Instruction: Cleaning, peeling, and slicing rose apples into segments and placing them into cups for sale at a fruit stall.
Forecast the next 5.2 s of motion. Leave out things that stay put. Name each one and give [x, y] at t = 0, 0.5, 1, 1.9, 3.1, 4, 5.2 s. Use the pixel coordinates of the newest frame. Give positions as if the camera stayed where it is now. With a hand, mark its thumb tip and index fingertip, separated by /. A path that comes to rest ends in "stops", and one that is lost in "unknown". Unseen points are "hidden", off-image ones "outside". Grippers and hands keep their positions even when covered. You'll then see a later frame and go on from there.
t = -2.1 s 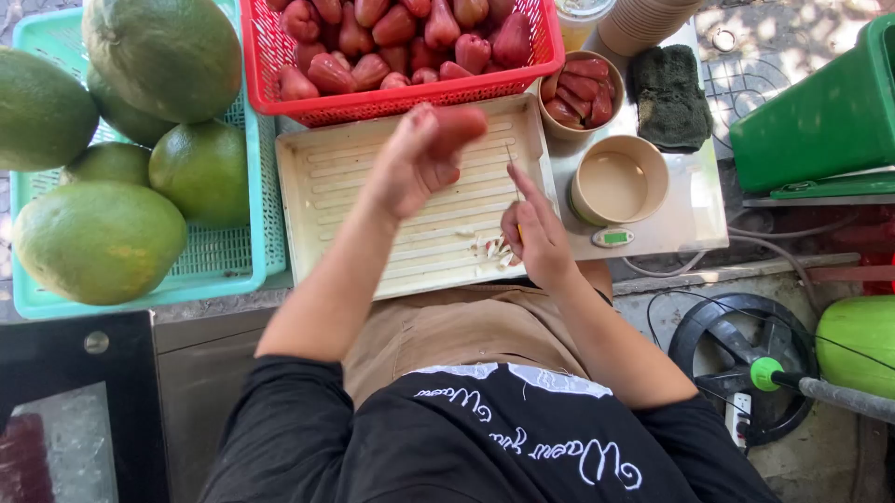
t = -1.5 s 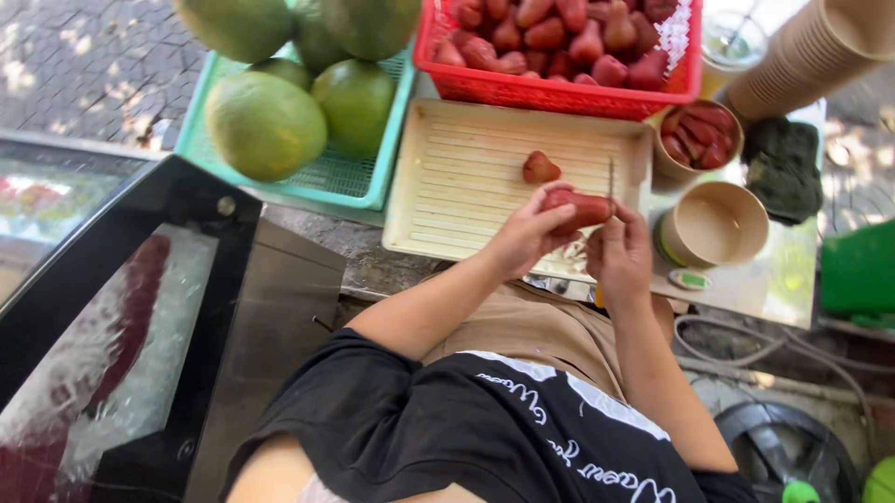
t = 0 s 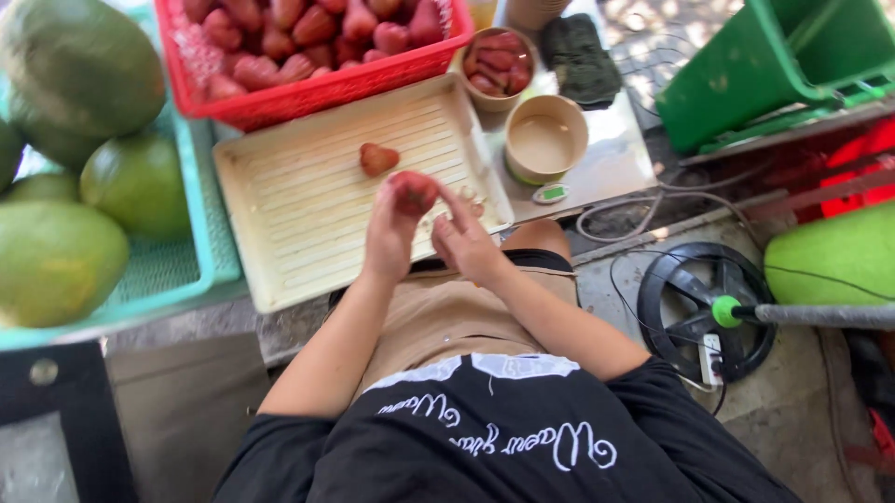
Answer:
paring knife with orange handle: [429, 230] [425, 225] [435, 217] [452, 204] [416, 184] [433, 214] [438, 231]
red rose apple: [411, 193] [411, 211] [384, 219] [436, 183] [409, 182] [405, 183] [436, 193]
left hand: [389, 186]/[417, 193] [414, 217]/[408, 180] [383, 216]/[379, 186] [405, 177]/[415, 174] [369, 153]/[403, 155] [344, 156]/[394, 146] [413, 191]/[422, 168]
right hand: [437, 222]/[433, 182] [429, 240]/[423, 195] [406, 230]/[390, 193] [455, 178]/[437, 190] [417, 219]/[408, 159] [439, 227]/[431, 183] [446, 209]/[421, 214]

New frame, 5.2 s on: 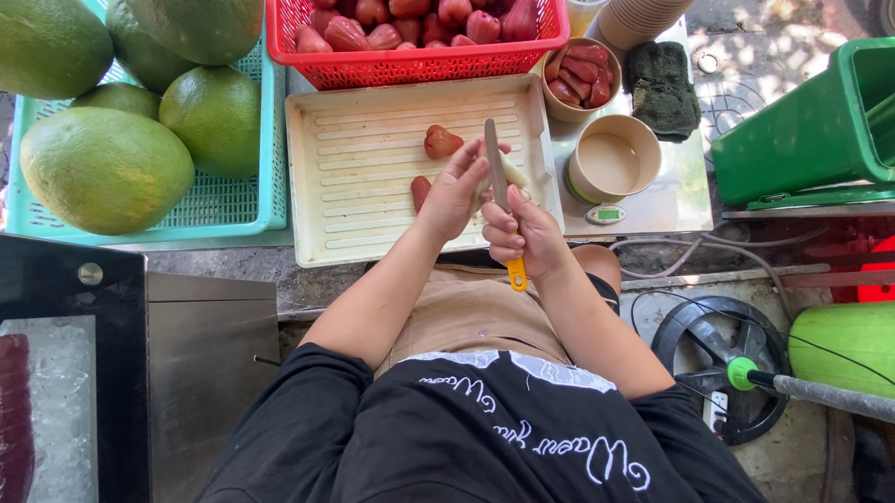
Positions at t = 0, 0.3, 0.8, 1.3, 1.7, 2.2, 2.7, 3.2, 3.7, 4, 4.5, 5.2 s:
paring knife with orange handle: [503, 205] [497, 190] [484, 157] [532, 234] [507, 192] [494, 158] [502, 178] [562, 216] [635, 121] [628, 112] [631, 115] [636, 119]
red rose apple: [506, 169] [464, 159] [479, 173] [490, 169] [488, 175] [491, 187] [478, 167] [536, 189] [616, 146] [625, 140] [620, 149] [616, 143]
left hand: [485, 162]/[497, 142] [449, 137]/[478, 128] [463, 151]/[494, 150] [502, 188]/[486, 136] [472, 154]/[496, 147] [483, 164]/[503, 170] [485, 169]/[485, 158] [525, 215]/[525, 165] [516, 196]/[513, 171] [518, 201]/[515, 180] [515, 198]/[516, 179] [511, 180]/[518, 169]
right hand: [517, 185]/[491, 185] [501, 211]/[507, 169] [494, 187]/[489, 157] [522, 203]/[515, 183] [514, 209]/[523, 161] [506, 188]/[504, 161] [514, 207]/[503, 174] [528, 193]/[528, 179] [621, 152]/[636, 150] [614, 155]/[646, 113] [610, 165]/[640, 135] [610, 158]/[649, 125]

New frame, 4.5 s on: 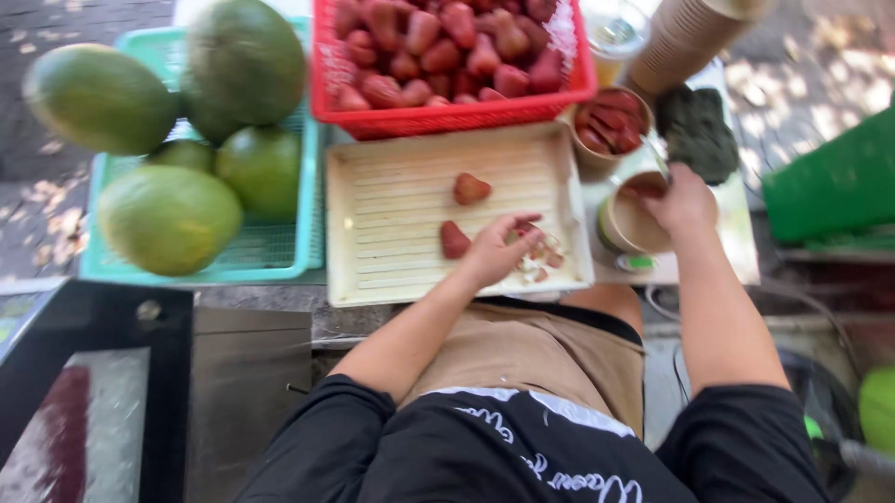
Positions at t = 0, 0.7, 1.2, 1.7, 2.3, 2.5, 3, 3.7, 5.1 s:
paring knife with orange handle: [659, 155] [664, 159] [532, 234] [517, 193] [553, 250] [574, 268] hidden hidden [684, 173]
rose apple half: [453, 239] [453, 239] [453, 239] [453, 239] [453, 239] [453, 239] [453, 239] [453, 239] [470, 218]
rose apple wedge: [523, 231] [514, 219] [507, 210] [516, 220] [504, 212] [531, 218] [665, 190] [638, 187] [645, 196]
left hand: [539, 236]/[540, 217] [534, 219]/[542, 207] [495, 193]/[520, 175] [505, 202]/[523, 187] [490, 193]/[509, 181] [536, 225]/[535, 184] [599, 327]/[630, 307] [827, 393]/[850, 367] [471, 225]/[455, 210]
right hand: [639, 203]/[669, 174] [639, 196]/[678, 164] [542, 251]/[546, 209] [532, 225]/[539, 189] [545, 228]/[539, 203] [560, 216]/[543, 217] [671, 200]/[684, 190] [641, 194]/[650, 188] [647, 198]/[684, 178]

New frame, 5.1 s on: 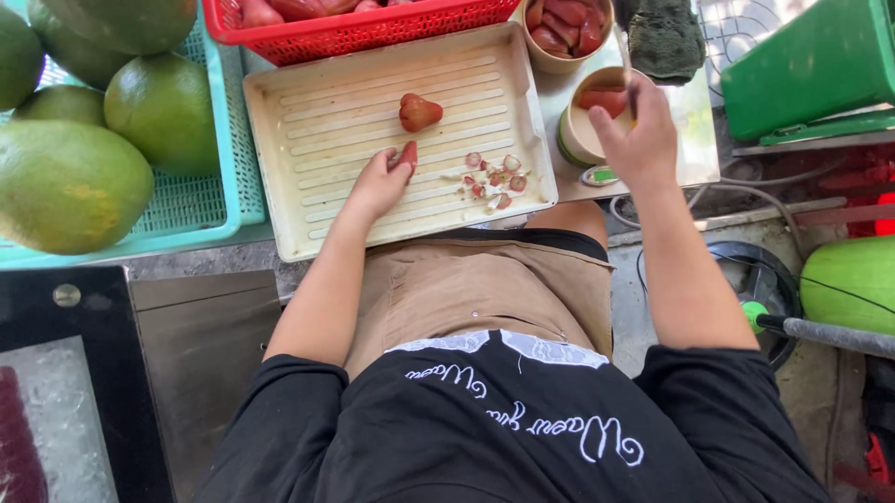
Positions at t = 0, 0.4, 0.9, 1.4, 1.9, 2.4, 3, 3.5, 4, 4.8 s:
paring knife with orange handle: [629, 84] [480, 203] [471, 211] [462, 193] [457, 154] [489, 192] [446, 159] [479, 152] [545, 180] [609, 92]
rose apple half: [406, 158] [427, 165] [431, 161] [451, 174] [460, 191] [461, 170] [440, 168] [436, 156] [518, 169] [581, 117]
rose apple wedge: hidden hidden hidden hidden [482, 186] hidden hidden hidden hidden [466, 163]
left hand: [409, 166]/[391, 151] [403, 131]/[436, 131] [413, 105]/[441, 130] [409, 129]/[460, 128] [437, 134]/[491, 140] [462, 162]/[478, 140] [418, 132]/[457, 133] [415, 129]/[437, 124] [520, 203]/[528, 152] [456, 136]/[476, 121]
right hand: [593, 116]/[630, 89] [497, 208]/[473, 171] [483, 218]/[460, 173] [474, 208]/[483, 157] [480, 200]/[488, 153] [505, 175]/[475, 180] [465, 191]/[457, 149] [494, 181]/[474, 156] [512, 179]/[516, 173] [597, 114]/[609, 120]

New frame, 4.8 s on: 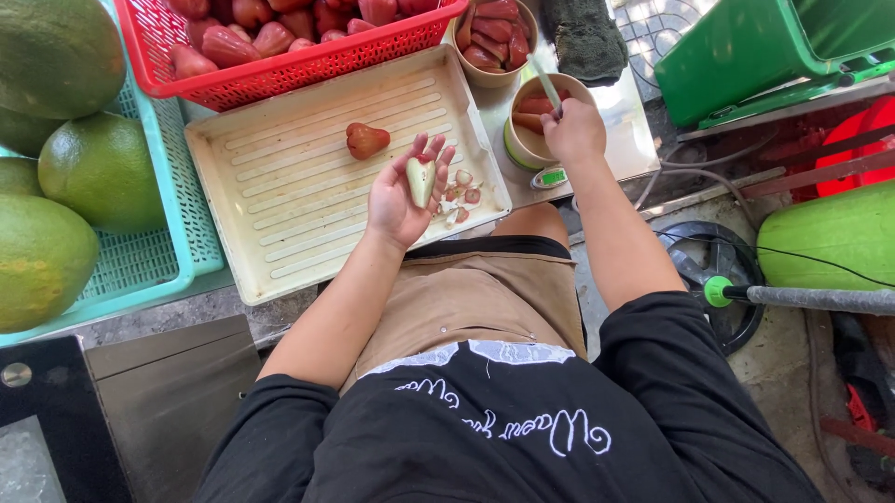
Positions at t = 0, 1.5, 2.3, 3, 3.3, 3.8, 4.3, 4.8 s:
paring knife with orange handle: [551, 95] [450, 194] [555, 104] [530, 105] [545, 107] [571, 183] [558, 220] [503, 208]
rose apple wedge: [420, 180] [378, 183] [530, 131] [521, 124] stops
left hand: [407, 155]/[424, 139] [362, 164]/[371, 152] [368, 162]/[391, 138] [372, 160]/[327, 119] [370, 131]/[330, 104] [225, 13]/outside outside outside
right hand: [543, 117]/[556, 121] [442, 176]/[430, 169] [544, 127]/[552, 124] [525, 142]/[549, 132] [535, 136]/[564, 123] [557, 199]/[565, 192] [543, 227]/[547, 219] [512, 219]/[497, 213]

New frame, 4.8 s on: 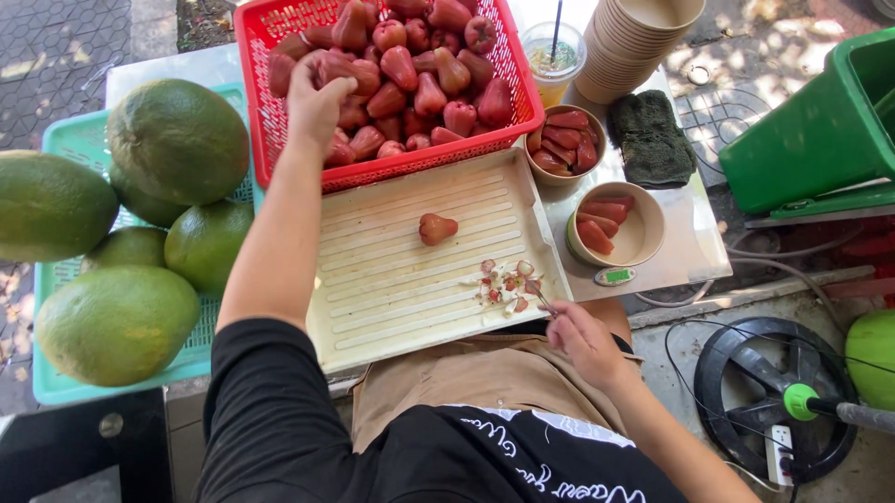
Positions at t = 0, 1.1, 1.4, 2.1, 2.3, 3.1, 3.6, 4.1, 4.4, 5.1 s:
paring knife with orange handle: [550, 307] [504, 280] [483, 255] [473, 319] [466, 312] [449, 304] [424, 267] [469, 301] [468, 323] [449, 311]
red rose apple: [345, 74] [436, 275] [427, 262] [434, 263] [433, 264] [420, 278] [426, 300] [458, 275] [448, 291] [412, 262]
rose apple half: hidden hidden hidden hidden hidden hidden hidden [386, 278] [367, 291] [345, 305]
left hand: [350, 82]/[314, 49] [435, 284]/[425, 258] [391, 265]/[430, 240] [411, 265]/[413, 231] [407, 269]/[410, 236] [434, 294]/[417, 239] [429, 311]/[433, 260] [382, 265]/[405, 252] [367, 260]/[379, 247] [358, 238]/[401, 232]
right hand: [558, 320]/[542, 311] [505, 263]/[488, 244] [495, 275]/[483, 249] [471, 312]/[459, 264] [464, 312]/[451, 266] [451, 321]/[447, 268] [455, 312]/[450, 262] [465, 297]/[452, 268] [463, 306]/[471, 320] [457, 319]/[442, 275]

